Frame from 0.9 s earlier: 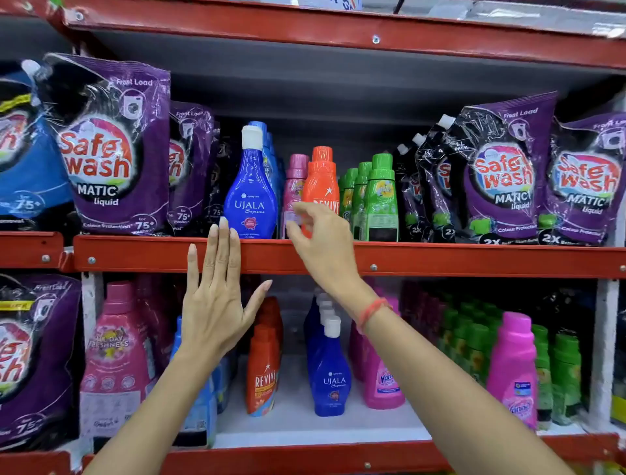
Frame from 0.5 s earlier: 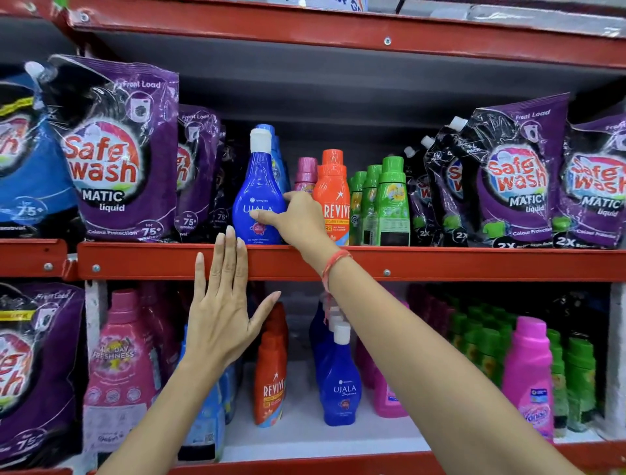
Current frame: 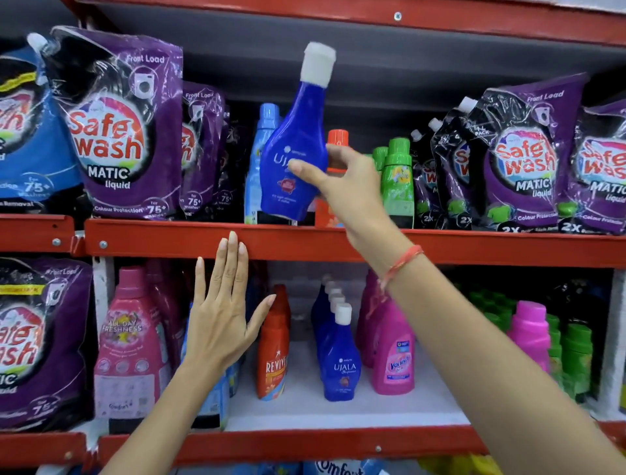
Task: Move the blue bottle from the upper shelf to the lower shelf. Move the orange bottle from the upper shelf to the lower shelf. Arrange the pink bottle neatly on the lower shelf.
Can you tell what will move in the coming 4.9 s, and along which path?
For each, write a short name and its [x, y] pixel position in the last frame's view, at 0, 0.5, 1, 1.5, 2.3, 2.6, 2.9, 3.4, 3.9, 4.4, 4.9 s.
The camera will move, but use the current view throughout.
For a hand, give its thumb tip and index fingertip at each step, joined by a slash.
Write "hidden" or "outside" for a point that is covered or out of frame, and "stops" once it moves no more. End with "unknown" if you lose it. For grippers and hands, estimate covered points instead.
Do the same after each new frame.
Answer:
dark blue Ujala bottle: [296, 149] [348, 326] [356, 378] stops
orange Revive bottle: [336, 176] [336, 176] [336, 176] [336, 176] [336, 181] [344, 168] [343, 198] [295, 358] [277, 376] [281, 381] [281, 381]
left hand: [270, 291]/[237, 245] [280, 397]/[253, 350] [290, 414]/[254, 367] [304, 436]/[255, 367] [304, 438]/[255, 369] [304, 438]/[254, 368] [304, 439]/[254, 369] [299, 443]/[244, 378] [299, 440]/[244, 379] [298, 444]/[244, 379] [298, 446]/[245, 378]
right hand: [289, 165]/[308, 155] [350, 345]/[357, 314] [354, 390]/[364, 365] [356, 388]/[362, 360] [313, 195]/[342, 200] [317, 180]/[342, 185] [311, 217]/[333, 210] [271, 372]/[306, 348] [255, 389]/[292, 372] [296, 375]/[315, 365] [488, 376]/[553, 364]

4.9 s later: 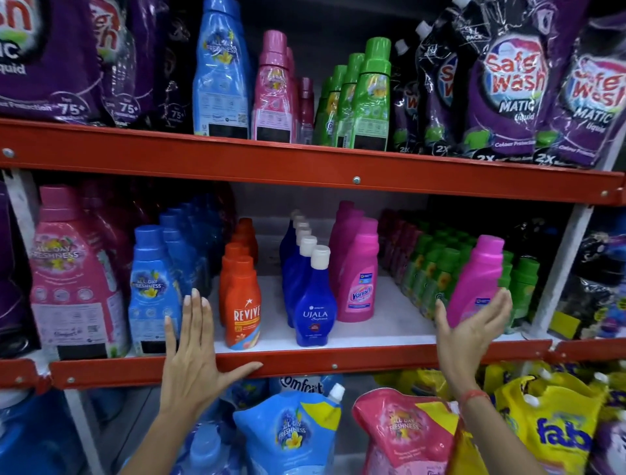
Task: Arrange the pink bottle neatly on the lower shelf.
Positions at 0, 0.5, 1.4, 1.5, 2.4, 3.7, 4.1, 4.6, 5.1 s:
pink Vanish bottle: [476, 287] [470, 291] [382, 289] stops
left hand: [259, 363]/[206, 304] [260, 363]/[208, 305] [260, 359]/[207, 300] [254, 352]/[204, 299] [193, 318]/[222, 310] [276, 313]/[292, 315] [273, 310]/[289, 308] [370, 299]/[366, 307] [365, 297]/[366, 309]
right hand: [441, 301]/[501, 290] [442, 304]/[493, 298] [356, 305]/[402, 291] [358, 297]/[403, 284] [250, 297]/[234, 320] [333, 296]/[314, 316] [349, 303]/[335, 309] [403, 290]/[379, 299] [403, 288]/[371, 300]

